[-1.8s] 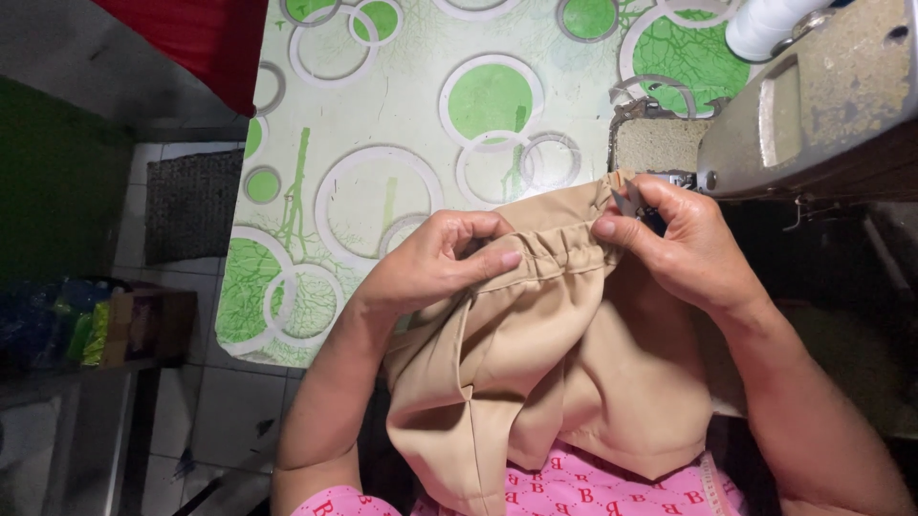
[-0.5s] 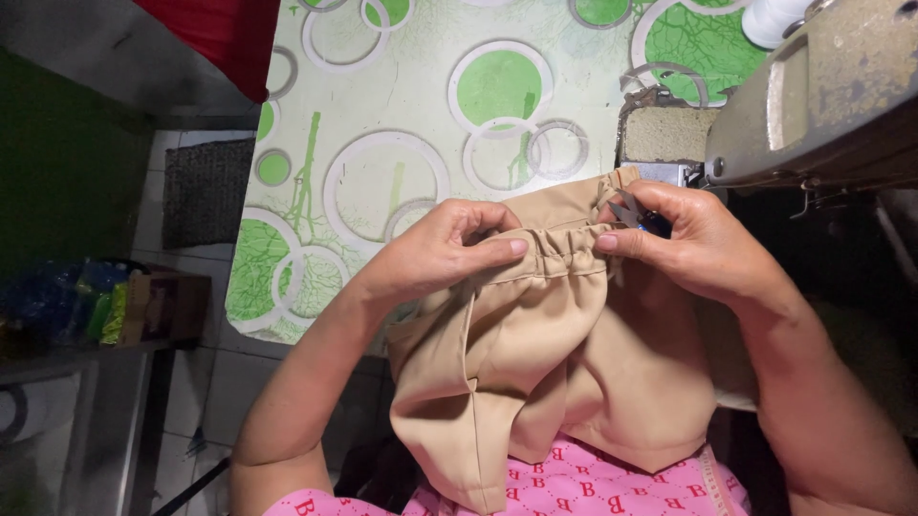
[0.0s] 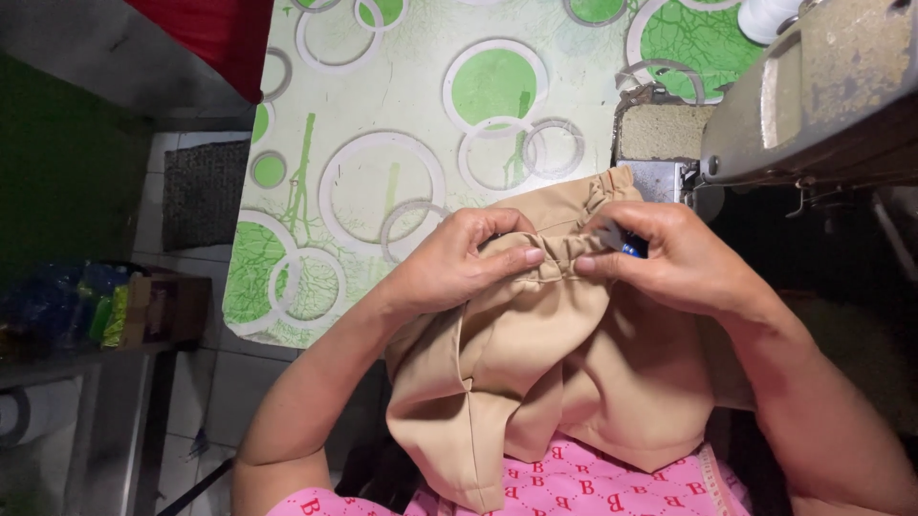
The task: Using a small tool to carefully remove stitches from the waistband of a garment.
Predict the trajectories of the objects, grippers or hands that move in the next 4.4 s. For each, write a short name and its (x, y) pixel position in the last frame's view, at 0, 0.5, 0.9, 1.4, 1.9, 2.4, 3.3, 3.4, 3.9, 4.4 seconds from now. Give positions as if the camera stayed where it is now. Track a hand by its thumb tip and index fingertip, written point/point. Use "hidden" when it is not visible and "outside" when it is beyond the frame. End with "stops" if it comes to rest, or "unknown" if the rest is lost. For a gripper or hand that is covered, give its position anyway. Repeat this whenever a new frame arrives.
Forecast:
beige shorts with elastic waistband: (552, 337) (551, 334) (557, 330) (559, 324) (558, 322) (555, 320) stops
small blue-handled thread snips: (621, 242) (642, 219) (633, 250) (597, 277) (590, 285) (634, 287) (572, 290) stops
left hand: (542, 252)/(547, 252) (531, 248)/(542, 250) (514, 261)/(525, 253) (534, 297)/(535, 312) (532, 310)/(530, 325) (536, 311)/(528, 320) (534, 306)/(528, 317) (535, 302)/(528, 318) (539, 310)/(531, 319) (530, 304)/(525, 320)
right hand: (579, 265)/(584, 248) (596, 247)/(602, 240) (586, 264)/(597, 254) (596, 263)/(591, 267) (587, 268)/(584, 274) (599, 306)/(593, 256) (559, 305)/(551, 290) (561, 304)/(551, 289) (563, 302)/(552, 293) (555, 297)/(551, 287)

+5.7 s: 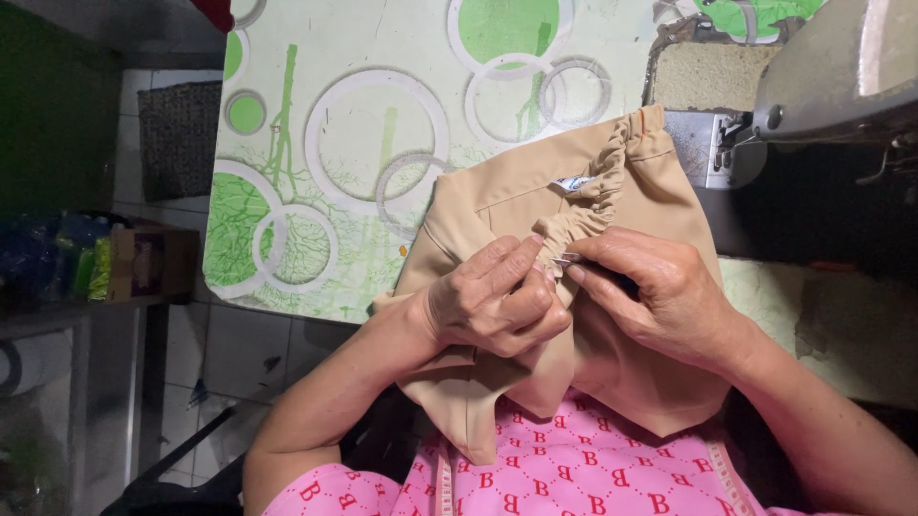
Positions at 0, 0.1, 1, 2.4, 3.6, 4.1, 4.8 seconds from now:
right hand: (573, 267)/(562, 259) (573, 267)/(563, 257) (566, 265)/(556, 255) (578, 278)/(566, 270) (573, 277)/(569, 268) (581, 273)/(578, 267) (582, 278)/(578, 268)

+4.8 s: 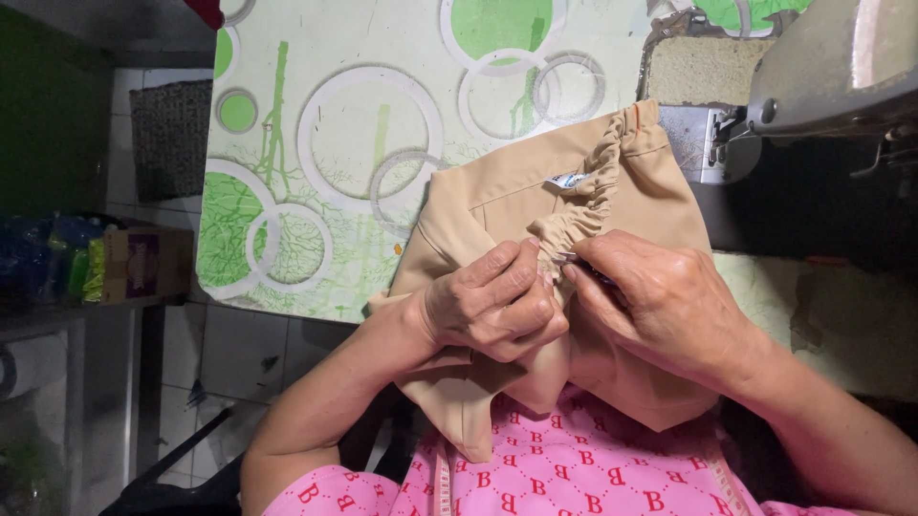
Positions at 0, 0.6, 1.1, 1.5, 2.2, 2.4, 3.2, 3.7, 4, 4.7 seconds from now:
small blue-handled thread snips: (582, 265) (602, 262) (588, 266) (588, 267) (596, 274) (602, 267) (662, 232) (594, 255) (576, 253) (663, 209)
left hand: (551, 290)/(547, 295) (549, 291)/(545, 296) (549, 302)/(546, 294) (548, 299)/(547, 295) (551, 298)/(548, 297) (552, 295)/(546, 296) (546, 288)/(528, 308) (549, 307)/(537, 297) (545, 300)/(540, 297) (541, 302)/(532, 304)
right hand: (576, 274)/(572, 265) (575, 260)/(572, 262) (576, 268)/(570, 265) (573, 270)/(569, 265) (569, 270)/(567, 269) (569, 260)/(568, 268) (642, 211)/(654, 232) (555, 264)/(566, 237) (567, 261)/(572, 257) (621, 200)/(646, 212)

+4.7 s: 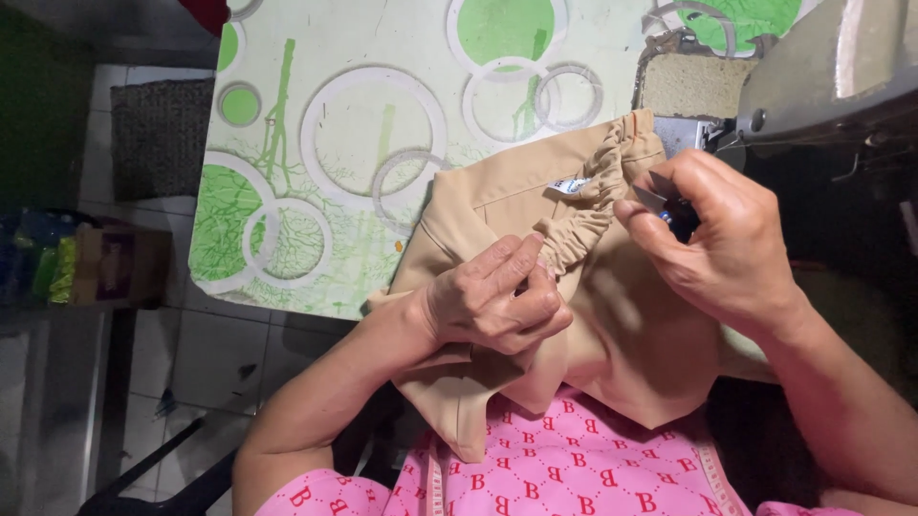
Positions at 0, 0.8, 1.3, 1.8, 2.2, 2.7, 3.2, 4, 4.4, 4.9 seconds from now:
beige shorts with elastic waistband: (568, 292) (575, 288) (574, 289) (573, 290) (571, 293) (572, 297) (567, 294) (552, 286) (552, 280) (549, 278)
small blue-handled thread snips: (667, 205) (629, 248) (626, 252) (638, 242) (605, 256) (626, 246) (636, 210) (649, 160) (668, 153) (642, 169)
left hand: (554, 289)/(542, 292) (557, 295)/(545, 295) (554, 297)/(548, 294) (558, 292)/(547, 293) (556, 288)/(546, 293) (560, 267)/(545, 289) (550, 279)/(531, 295) (521, 201)/(510, 175) (503, 197)/(490, 164) (530, 217)/(519, 202)
right hand: (627, 196)/(651, 207) (589, 248)/(590, 243) (576, 278)/(567, 227) (583, 254)/(586, 225) (572, 253)/(584, 240) (573, 244)/(576, 246) (667, 231)/(638, 175) (607, 180)/(604, 175) (618, 173)/(627, 166) (592, 182)/(598, 172)

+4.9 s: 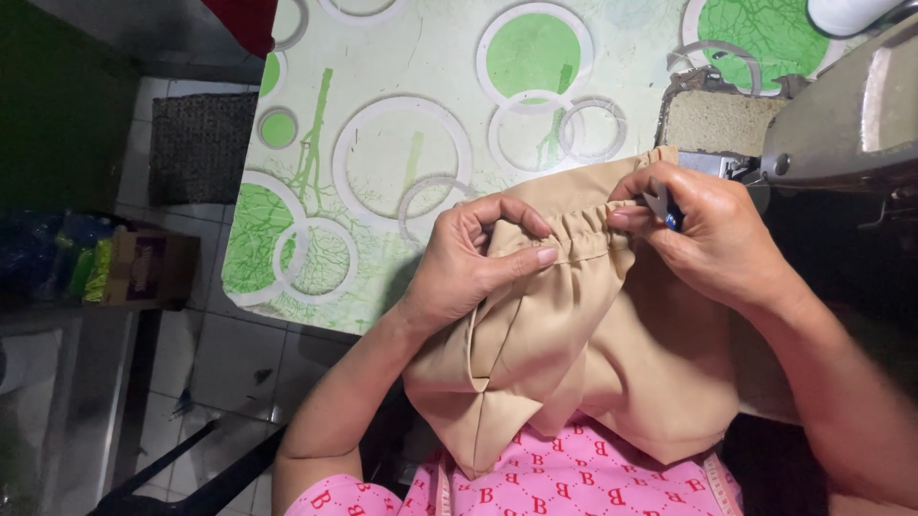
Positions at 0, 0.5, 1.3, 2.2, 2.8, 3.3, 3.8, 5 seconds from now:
beige shorts with elastic waistband: (569, 311) (573, 317) (578, 333) (595, 379) (623, 403) (609, 400) (592, 378) (591, 449)
small blue-handled thread snips: (664, 208) (622, 270) (635, 312) (647, 330) (742, 326) (698, 287) (694, 256) hidden
left hand: (553, 253)/(543, 237) (552, 257)/(554, 238) (558, 255)/(568, 241) (576, 293)/(582, 282) (605, 319)/(603, 285) (569, 364)/(558, 334) (548, 309)/(528, 335) (500, 413)/(461, 384)
right hand: (614, 217)/(620, 208) (583, 267)/(577, 229) (605, 292)/(607, 301) (603, 315)/(629, 315) (666, 301)/(688, 292) (640, 304)/(647, 310) (654, 272)/(649, 283) (689, 361)/(664, 339)

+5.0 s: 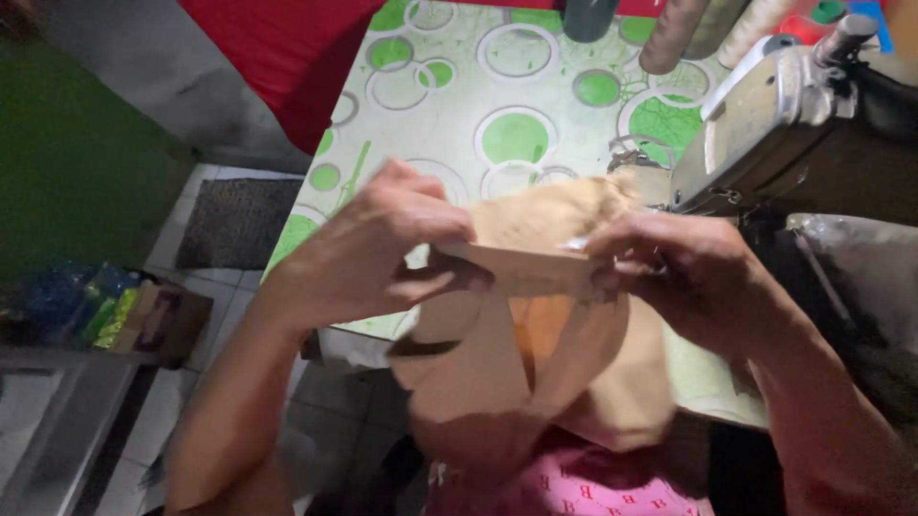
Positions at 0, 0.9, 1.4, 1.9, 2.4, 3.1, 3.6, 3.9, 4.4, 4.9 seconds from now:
beige shorts with elastic waistband: (542, 327) (519, 348) (505, 345) (502, 338) (506, 334) (519, 328) (521, 327) (522, 326) (520, 321) (514, 325)
left hand: (482, 289)/(458, 269) (514, 260)/(516, 265) (491, 246)/(481, 263) (483, 243)/(477, 260) (475, 243)/(473, 261) (472, 243)/(469, 263) (472, 242)/(468, 263) (473, 244)/(467, 263) (499, 256)/(490, 258) (499, 253)/(504, 269)
right hand: (606, 270)/(591, 261) (620, 277)/(610, 241) (547, 285)/(556, 286) (556, 283)/(547, 290) (572, 285)/(561, 289) (588, 282)/(553, 280) (596, 279)/(573, 283) (575, 277)/(567, 283) (580, 263)/(557, 272) (540, 280)/(541, 283)

